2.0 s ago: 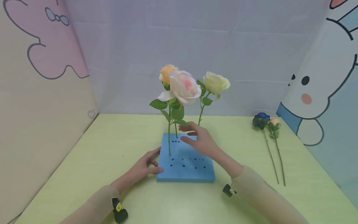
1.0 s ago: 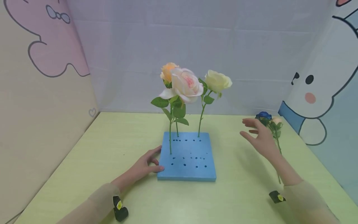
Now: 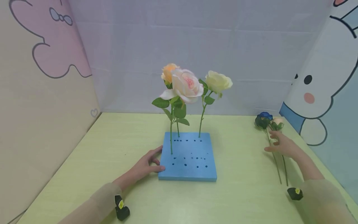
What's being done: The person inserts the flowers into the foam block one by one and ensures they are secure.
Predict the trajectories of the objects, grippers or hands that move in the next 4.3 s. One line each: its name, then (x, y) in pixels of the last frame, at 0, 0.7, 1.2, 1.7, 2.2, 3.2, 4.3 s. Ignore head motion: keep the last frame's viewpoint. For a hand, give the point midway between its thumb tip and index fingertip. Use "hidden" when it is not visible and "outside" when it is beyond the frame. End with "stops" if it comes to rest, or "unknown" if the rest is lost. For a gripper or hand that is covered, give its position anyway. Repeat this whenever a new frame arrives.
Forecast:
blue rose: (267, 133) (264, 131) (259, 131) (252, 123) (247, 97) (207, 98) (200, 99)
right hand: (267, 140) (264, 143) (262, 143) (251, 135) (241, 117) (200, 119) (193, 120)

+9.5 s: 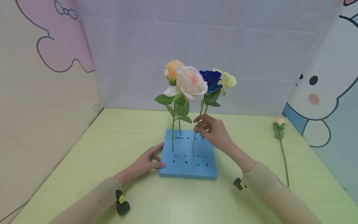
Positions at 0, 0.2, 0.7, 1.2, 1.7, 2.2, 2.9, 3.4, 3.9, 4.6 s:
right hand: (194, 126) (193, 126) (193, 125) (198, 122) (217, 124) (247, 122) (273, 128) (278, 138) (280, 145) (280, 151)

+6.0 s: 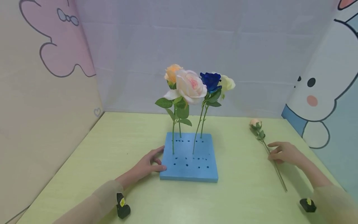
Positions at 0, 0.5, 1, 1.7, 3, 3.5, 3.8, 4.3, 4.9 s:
peach rose with dark stem: (266, 146) (262, 138) (252, 130) (244, 120) (229, 110) (223, 110) (221, 109) (219, 110) (217, 114)
right hand: (268, 151) (264, 148) (253, 142) (241, 138) (221, 130) (215, 129) (214, 129) (213, 130) (211, 133)

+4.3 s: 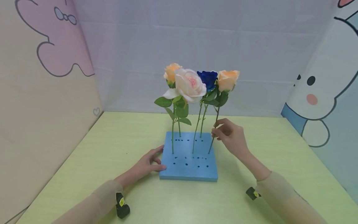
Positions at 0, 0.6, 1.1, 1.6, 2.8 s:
peach rose with dark stem: (219, 109) (216, 113) stops

